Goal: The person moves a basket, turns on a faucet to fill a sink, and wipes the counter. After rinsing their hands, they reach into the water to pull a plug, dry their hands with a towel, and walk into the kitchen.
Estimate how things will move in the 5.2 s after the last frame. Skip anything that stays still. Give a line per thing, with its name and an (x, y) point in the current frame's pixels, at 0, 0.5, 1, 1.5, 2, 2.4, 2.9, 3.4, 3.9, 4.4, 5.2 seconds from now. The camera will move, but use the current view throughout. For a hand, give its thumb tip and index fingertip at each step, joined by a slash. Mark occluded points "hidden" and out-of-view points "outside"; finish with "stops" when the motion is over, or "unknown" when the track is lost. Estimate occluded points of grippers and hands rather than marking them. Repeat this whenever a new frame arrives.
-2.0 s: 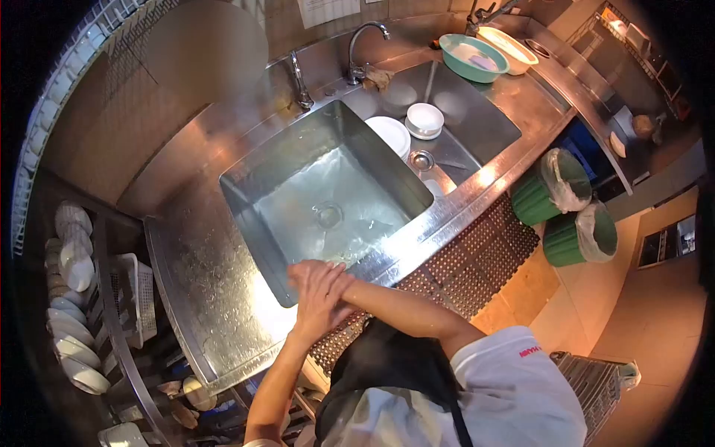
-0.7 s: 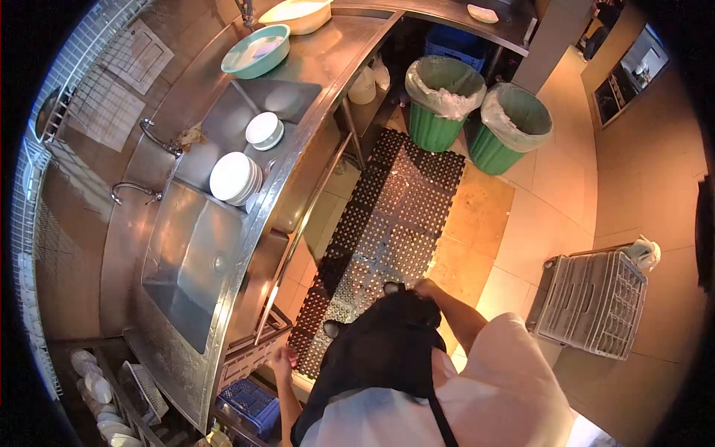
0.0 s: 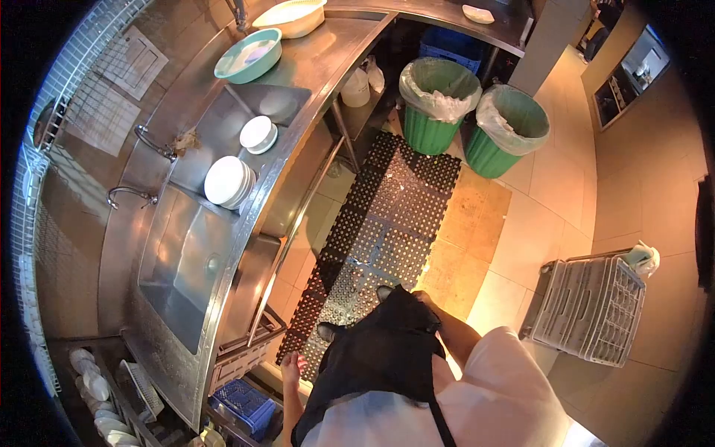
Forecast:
left hand: (296, 352)/(300, 355) (308, 373)/(311, 374) (297, 358)/(300, 360) (296, 361)/(301, 361) (299, 362)/(303, 363) (300, 362)/(305, 363) (302, 362)/(308, 364) (243, 362)/(249, 362) (159, 341)/(158, 345) (170, 330)/(154, 333) (170, 328)/(155, 330)
right hand: (410, 299)/(407, 299) (405, 285)/(406, 285) (406, 282)/(406, 282) (400, 284)/(399, 285) (398, 283)/(397, 283) (397, 283)/(399, 286) (398, 281)/(398, 283) (390, 272)/(391, 272) (198, 285)/(195, 270) (154, 224)/(145, 210) (148, 217)/(142, 204)

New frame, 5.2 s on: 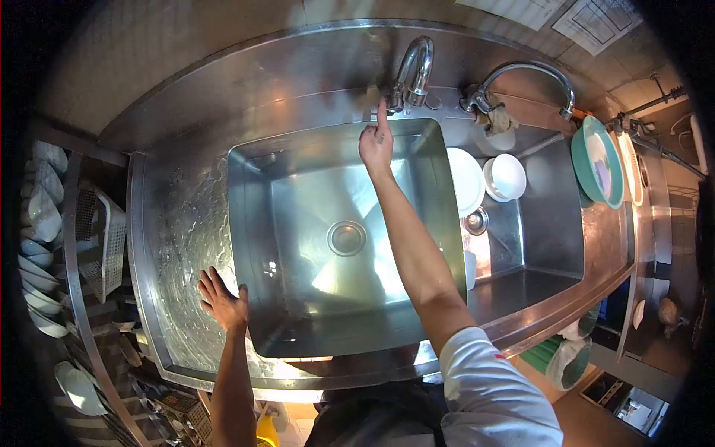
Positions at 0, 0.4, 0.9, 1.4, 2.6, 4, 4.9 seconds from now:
right hand: (376, 128)/(390, 100) (371, 129)/(387, 100) (369, 130)/(387, 100) (357, 152)/(355, 132) (395, 158)/(391, 148) (391, 155)/(388, 145) (391, 153)/(388, 145)

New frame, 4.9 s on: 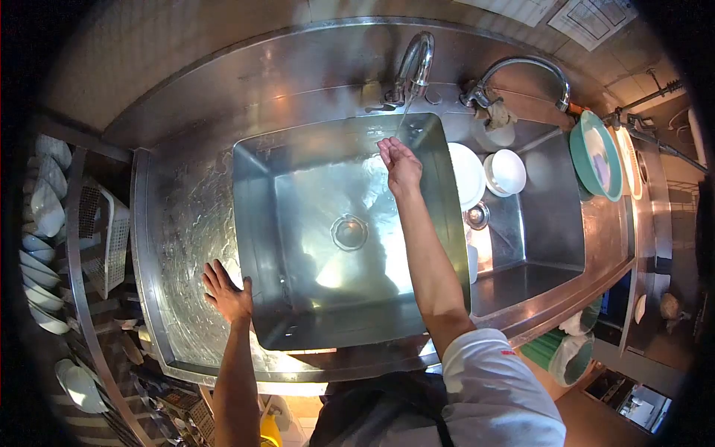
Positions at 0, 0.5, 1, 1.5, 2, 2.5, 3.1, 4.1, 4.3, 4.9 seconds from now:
right hand: (393, 145)/(391, 138) (393, 138)/(392, 133) (392, 136)/(390, 132) (393, 136)/(390, 133) (394, 135)/(390, 132) (393, 135)/(391, 134) (393, 104)/(375, 104) (352, 319)/(356, 300) (324, 358)/(340, 322) (277, 431)/(284, 419)

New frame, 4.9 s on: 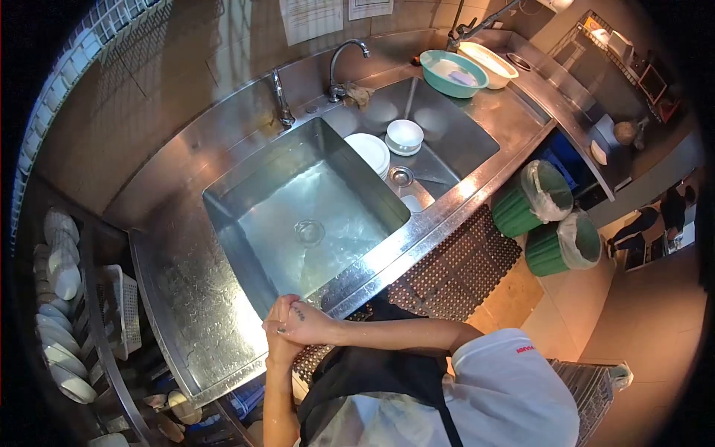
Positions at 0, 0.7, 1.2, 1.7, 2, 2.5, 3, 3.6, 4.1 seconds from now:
left hand: (309, 318)/(296, 300) (313, 368)/(319, 328) (292, 393)/(294, 391) (352, 429)/(356, 429) (384, 441)/(388, 442) (363, 423)/(367, 421) (356, 419)/(360, 419) stops
right hand: (270, 327)/(278, 324) (289, 363)/(309, 358) (324, 338)/(340, 335) (310, 276)/(305, 273) (306, 281)/(297, 279) (309, 282)/(302, 280) (309, 282)/(306, 281) (306, 271)/(301, 267) (313, 273)/(309, 273)

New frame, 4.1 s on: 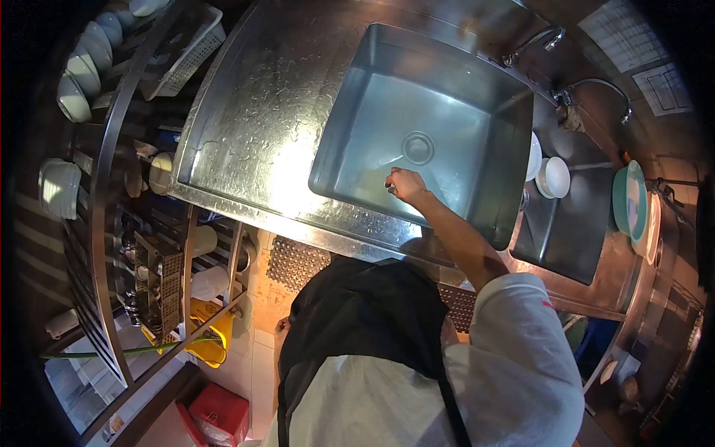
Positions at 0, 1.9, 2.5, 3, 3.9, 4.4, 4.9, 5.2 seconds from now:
left hand: (287, 316)/(289, 318) (287, 309)/(290, 312) (288, 311)/(290, 313) (285, 313)/(288, 315) (290, 296)/(291, 298) (290, 302)/(292, 303) (307, 341)/(307, 343) (309, 334)/(309, 334)
right hand: (392, 191)/(388, 186) (396, 185)/(390, 184) (390, 185)/(389, 188) (385, 182)/(385, 189) (585, 205)/(602, 199) (482, 130)/(466, 136) (463, 119)/(450, 129) (459, 118)/(447, 129)

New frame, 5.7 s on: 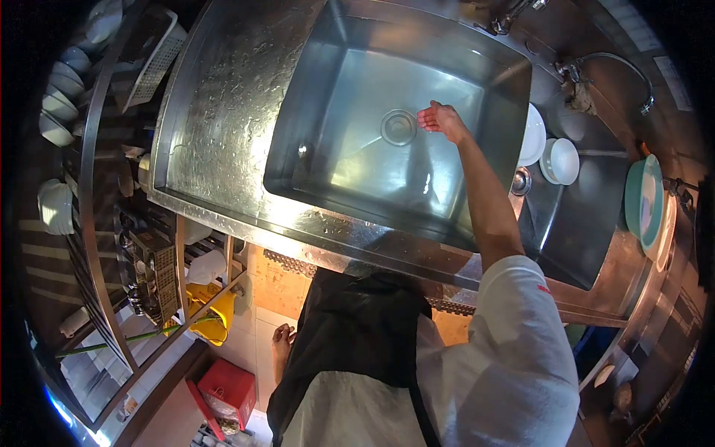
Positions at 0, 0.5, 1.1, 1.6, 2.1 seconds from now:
left hand: (286, 325)/(288, 325) (286, 325)/(288, 324) (285, 322)/(287, 321) (278, 310)/(282, 310) (274, 291)/(276, 291)
right hand: (432, 100)/(419, 115) (423, 104)/(410, 118) (423, 102)/(406, 115) (456, 93)/(432, 107) (594, 184)/(601, 184)

